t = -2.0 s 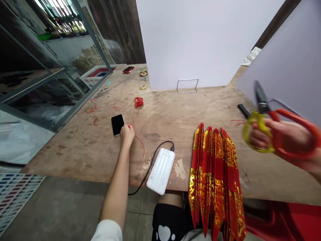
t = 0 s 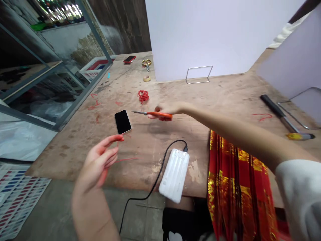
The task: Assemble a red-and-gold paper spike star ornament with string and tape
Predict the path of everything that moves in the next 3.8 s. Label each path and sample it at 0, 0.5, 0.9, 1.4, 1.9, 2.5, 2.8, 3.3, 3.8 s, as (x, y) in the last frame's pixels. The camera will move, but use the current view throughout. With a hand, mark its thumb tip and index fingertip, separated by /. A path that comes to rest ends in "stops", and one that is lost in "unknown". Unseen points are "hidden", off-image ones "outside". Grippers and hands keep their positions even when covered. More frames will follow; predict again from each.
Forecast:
orange-and-yellow scissors: (155, 115) outside (318, 166) outside stops
short piece of red string: (123, 158) hidden hidden hidden outside (289, 152) stops
bunch of red-and-gold pleated paper strips: (239, 186) (239, 186) (239, 186) (239, 186) (239, 186) (239, 180) (243, 180) (239, 177) (239, 177)
right hand: (149, 119)/(161, 119) outside outside unknown

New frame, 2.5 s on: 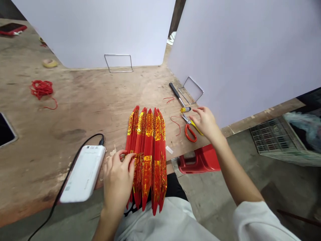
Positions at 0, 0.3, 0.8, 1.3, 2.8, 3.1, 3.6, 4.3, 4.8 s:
bunch of red-and-gold pleated paper strips: (146, 155) (148, 154) (148, 153) (147, 153) (153, 151) (154, 151) (156, 153) (155, 155) (152, 158)
left hand: (133, 161)/(134, 155) (134, 158)/(134, 151) (139, 154)/(138, 151) (138, 153)/(136, 151) (151, 153)/(150, 142) (152, 150)/(148, 142) (150, 147)/(152, 142) (145, 150)/(141, 145) (138, 151)/(135, 147)
right hand: (192, 115)/(191, 113) (175, 144)/(173, 142) (161, 147)/(161, 147) (153, 149)/(154, 144) (158, 147)/(156, 144) (160, 147)/(156, 146) (162, 152)/(160, 147) stops

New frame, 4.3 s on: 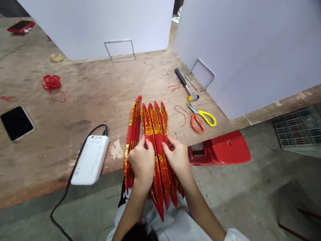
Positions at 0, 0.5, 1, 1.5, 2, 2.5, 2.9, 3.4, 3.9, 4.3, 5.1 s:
bunch of red-and-gold pleated paper strips: (157, 146) (154, 148) (159, 145) (159, 143) (157, 142) (156, 142) (154, 141) (151, 140) (137, 136) (137, 135) (159, 139)
left hand: (146, 141)/(143, 136) (139, 142)/(137, 138) (149, 141)/(146, 135) (153, 138)/(153, 134) (154, 138)/(151, 133) (154, 137)/(150, 133) (157, 138)/(152, 133) (151, 135)/(151, 131) (134, 130)/(131, 127) (136, 131)/(134, 129) (158, 142)/(160, 124)
right hand: (164, 143)/(163, 136) (166, 143)/(163, 136) (167, 142)/(166, 135) (164, 143)/(159, 137) (159, 141)/(158, 135) (158, 142)/(158, 135) (162, 144)/(151, 141) (162, 146)/(150, 135) (144, 140)/(132, 131) (145, 139)/(134, 131) (167, 143)/(160, 125)

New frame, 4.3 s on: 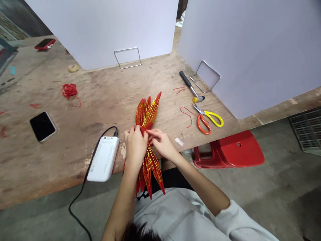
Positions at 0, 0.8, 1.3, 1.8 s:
bunch of red-and-gold pleated paper strips: (145, 136) (166, 139) stops
left hand: (144, 131)/(142, 130) (165, 143)/(167, 124) (167, 143)/(163, 134) (166, 142)/(160, 135)
right hand: (152, 139)/(142, 131) (174, 143)/(166, 126) (173, 142)/(163, 130) (167, 142)/(162, 133)

